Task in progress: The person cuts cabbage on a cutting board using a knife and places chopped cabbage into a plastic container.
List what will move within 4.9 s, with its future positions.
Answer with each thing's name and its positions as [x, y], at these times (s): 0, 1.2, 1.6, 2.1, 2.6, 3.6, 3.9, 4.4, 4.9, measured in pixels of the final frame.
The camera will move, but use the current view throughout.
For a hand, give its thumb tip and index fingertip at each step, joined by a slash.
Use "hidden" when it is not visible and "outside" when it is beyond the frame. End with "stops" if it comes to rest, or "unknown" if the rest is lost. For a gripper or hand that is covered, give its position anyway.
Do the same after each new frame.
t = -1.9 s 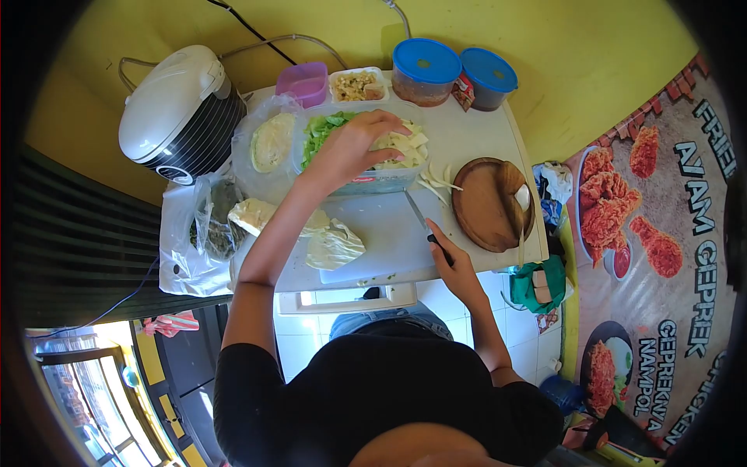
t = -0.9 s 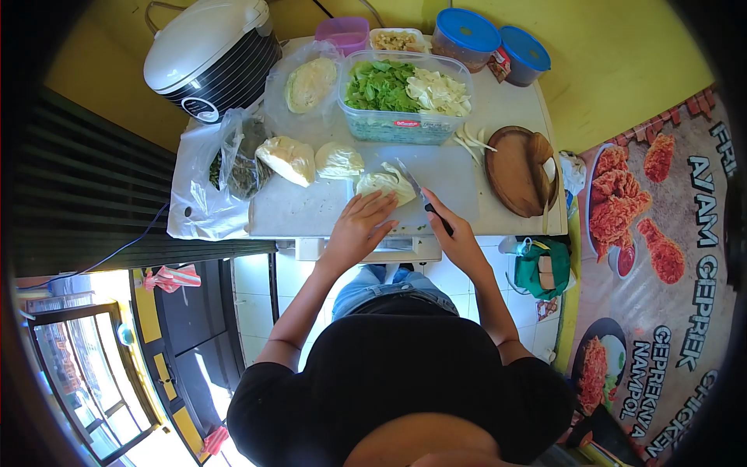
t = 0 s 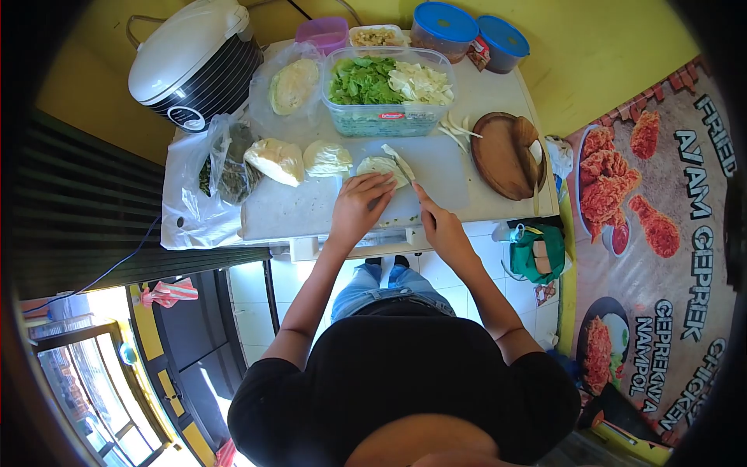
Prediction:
black-handled knife: [413, 184] [439, 204] [444, 192] [435, 184] [437, 191] [421, 177] [433, 186] [413, 181] [424, 194]
flat cabbage wedge: [382, 173] [371, 187] [383, 187] stops
left hand: [390, 195]/[393, 182] [381, 206]/[380, 195] [403, 168]/[407, 157] [400, 177]/[403, 167] [398, 176]/[398, 163] [397, 175]/[395, 166] [394, 173]/[390, 165] [395, 172]/[390, 165] [388, 167]/[389, 161]
right hand: [421, 213]/[416, 182] [444, 229]/[441, 199] [447, 215]/[446, 188] [440, 210]/[438, 183] [443, 215]/[441, 188] [431, 207]/[427, 176] [441, 212]/[436, 184] [424, 209]/[417, 178] [433, 215]/[428, 187]

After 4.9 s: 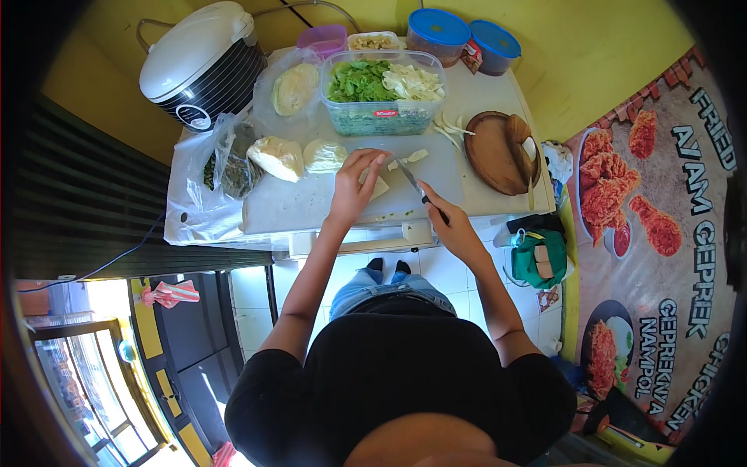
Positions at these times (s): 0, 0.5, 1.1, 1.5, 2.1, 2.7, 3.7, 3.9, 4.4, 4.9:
black-handled knife: [418, 188] [414, 184] [395, 185] [388, 176] [398, 193] [432, 198] [422, 194] [427, 193] [411, 191] [410, 191]
flat cabbage wedge: [375, 186] [370, 181] [378, 174] [378, 173] [378, 175] [397, 172] [361, 168] stops
left hand: [383, 162]/[384, 156] [368, 198]/[367, 186] [377, 191]/[375, 177] [378, 192]/[376, 178] [375, 192]/[374, 177] [390, 193]/[395, 174] [390, 198]/[392, 180] stops
right hand: [428, 208]/[422, 181] [422, 205]/[416, 182] [403, 215]/[399, 182] [398, 205]/[392, 173] [416, 233]/[411, 199] [440, 224]/[437, 196] [435, 223]/[429, 195] [438, 217]/[432, 189] [425, 217]/[416, 190] [422, 219]/[415, 188]

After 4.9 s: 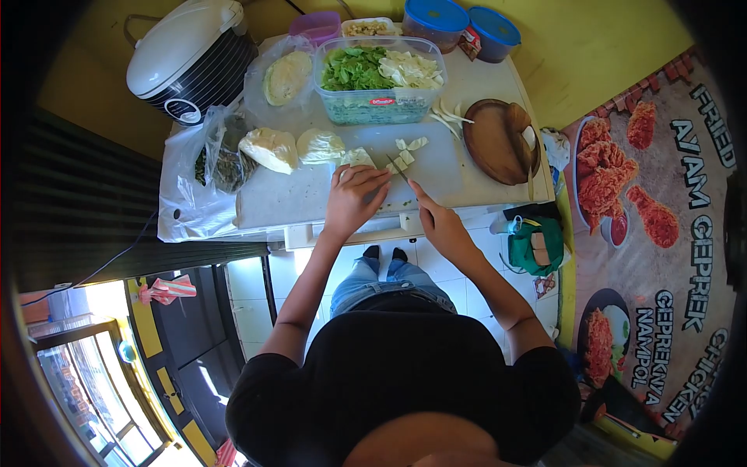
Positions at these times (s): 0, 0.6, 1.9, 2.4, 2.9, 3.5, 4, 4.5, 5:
black-handled knife: [407, 181] [414, 193] [382, 167] [380, 167] [386, 173] [395, 187] [396, 190] [391, 172] [400, 167]
flat cabbage wedge: [358, 158] [358, 158] [373, 163] [371, 161] [372, 162] [365, 163] [354, 175] [345, 187] [345, 187]
left hand: [385, 187]/[388, 174] [385, 186]/[388, 177] [372, 180]/[366, 163] [371, 179]/[365, 164] [374, 180]/[364, 164] [366, 182]/[360, 162] [359, 181]/[356, 161] [355, 187]/[350, 167] [377, 181]/[377, 161]
right hand: [420, 210]/[413, 178] [425, 221]/[420, 190] [398, 197]/[389, 166] [392, 199]/[385, 163] [403, 211]/[397, 175] [413, 223]/[406, 190] [407, 210]/[399, 182] [405, 198]/[396, 168] [412, 194]/[405, 165]

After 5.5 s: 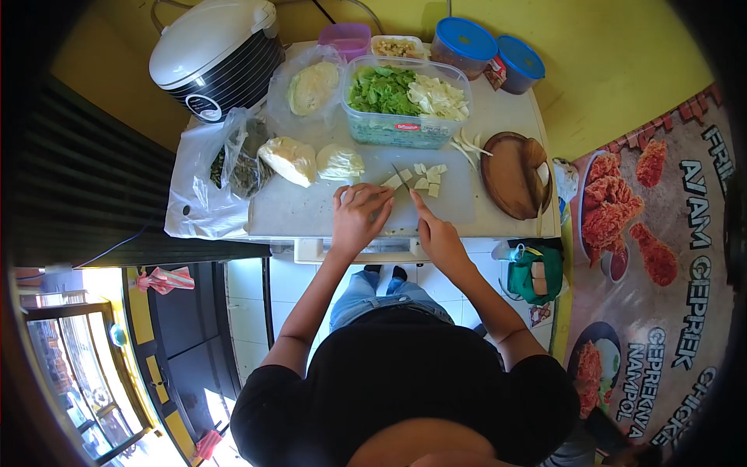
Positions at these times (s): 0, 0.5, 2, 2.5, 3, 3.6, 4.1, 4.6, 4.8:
black-handled knife: [409, 189] [428, 207] [400, 218] [425, 208] [400, 199] [394, 197] [408, 223] [435, 220] [425, 217]
flat cabbage wedge: [363, 209] [363, 209] [363, 209] [391, 193] [389, 189] [387, 186] [391, 192] [408, 196] [407, 196]
left hand: [390, 203]/[391, 192] [383, 199]/[382, 188] [354, 216]/[354, 207] [390, 213]/[390, 199] [381, 214]/[383, 199] [382, 214]/[384, 199] [381, 213]/[381, 200] [393, 210]/[397, 199] [393, 216]/[397, 204]
right hand: [419, 223]/[415, 189] [436, 231]/[431, 204] [408, 239]/[400, 211] [427, 224]/[425, 194] [408, 229]/[405, 197] [401, 226]/[399, 192] [423, 260]/[419, 226] [442, 249]/[443, 218] [432, 243]/[431, 213]

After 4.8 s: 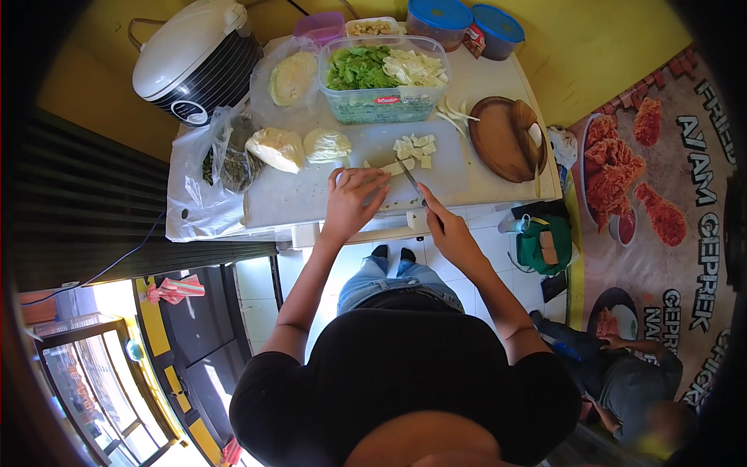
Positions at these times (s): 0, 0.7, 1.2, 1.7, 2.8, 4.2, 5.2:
black-handled knife: [417, 188] [422, 193] [399, 181] [405, 193] [393, 192] [466, 151] [450, 145]
flat cabbage wedge: [396, 168] [389, 171] [384, 172] [376, 173] [376, 173] [433, 156] hidden
left hand: [385, 191]/[388, 178] [385, 194]/[386, 178] [380, 190]/[369, 160] [370, 185]/[353, 159] [360, 188]/[341, 157] [440, 170]/[434, 162] [445, 30]/[432, 55]
right hand: [427, 214]/[423, 183] [431, 219]/[425, 187] [413, 210]/[406, 179] [420, 216]/[413, 186] [412, 217]/[397, 188] [473, 171]/[469, 146] [458, 168]/[451, 143]

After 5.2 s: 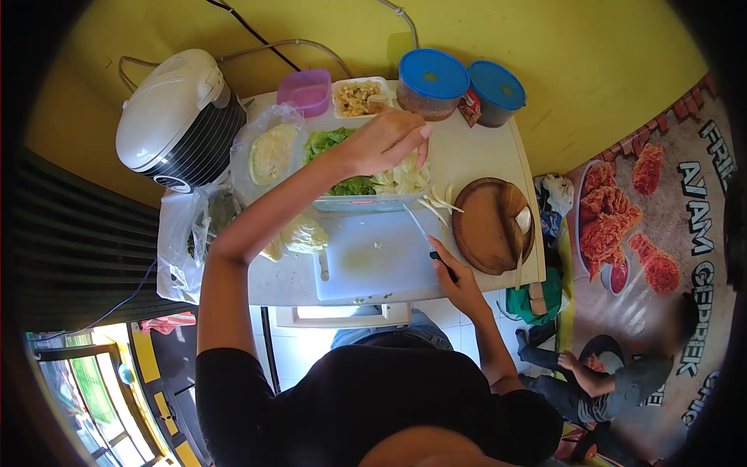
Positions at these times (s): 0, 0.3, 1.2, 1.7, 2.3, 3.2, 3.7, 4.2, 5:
black-handled knife: [428, 242] [428, 242] [491, 299] [448, 299] [475, 323] [498, 298] [424, 259] [390, 240] [421, 249]
rounded layered cabbage wedge: [305, 235] [305, 235] [305, 235] [305, 235] [451, 308] [474, 313] [396, 275] [366, 261] [392, 264]
left hand: [427, 128]/[413, 152] [412, 149]/[420, 144] [410, 267]/[419, 235] [302, 266]/[300, 223] [427, 318]/[455, 316] [474, 302]/[481, 291] [371, 274]/[381, 267] [344, 269]/[335, 248] [377, 277]/[373, 259]
right hand: [434, 267]/[429, 239] [433, 266]/[429, 239] [481, 319]/[496, 295] [442, 321]/[453, 297] [463, 342]/[480, 320] [486, 319]/[477, 319] [413, 288]/[416, 284] [371, 270]/[393, 255] [402, 274]/[416, 249]

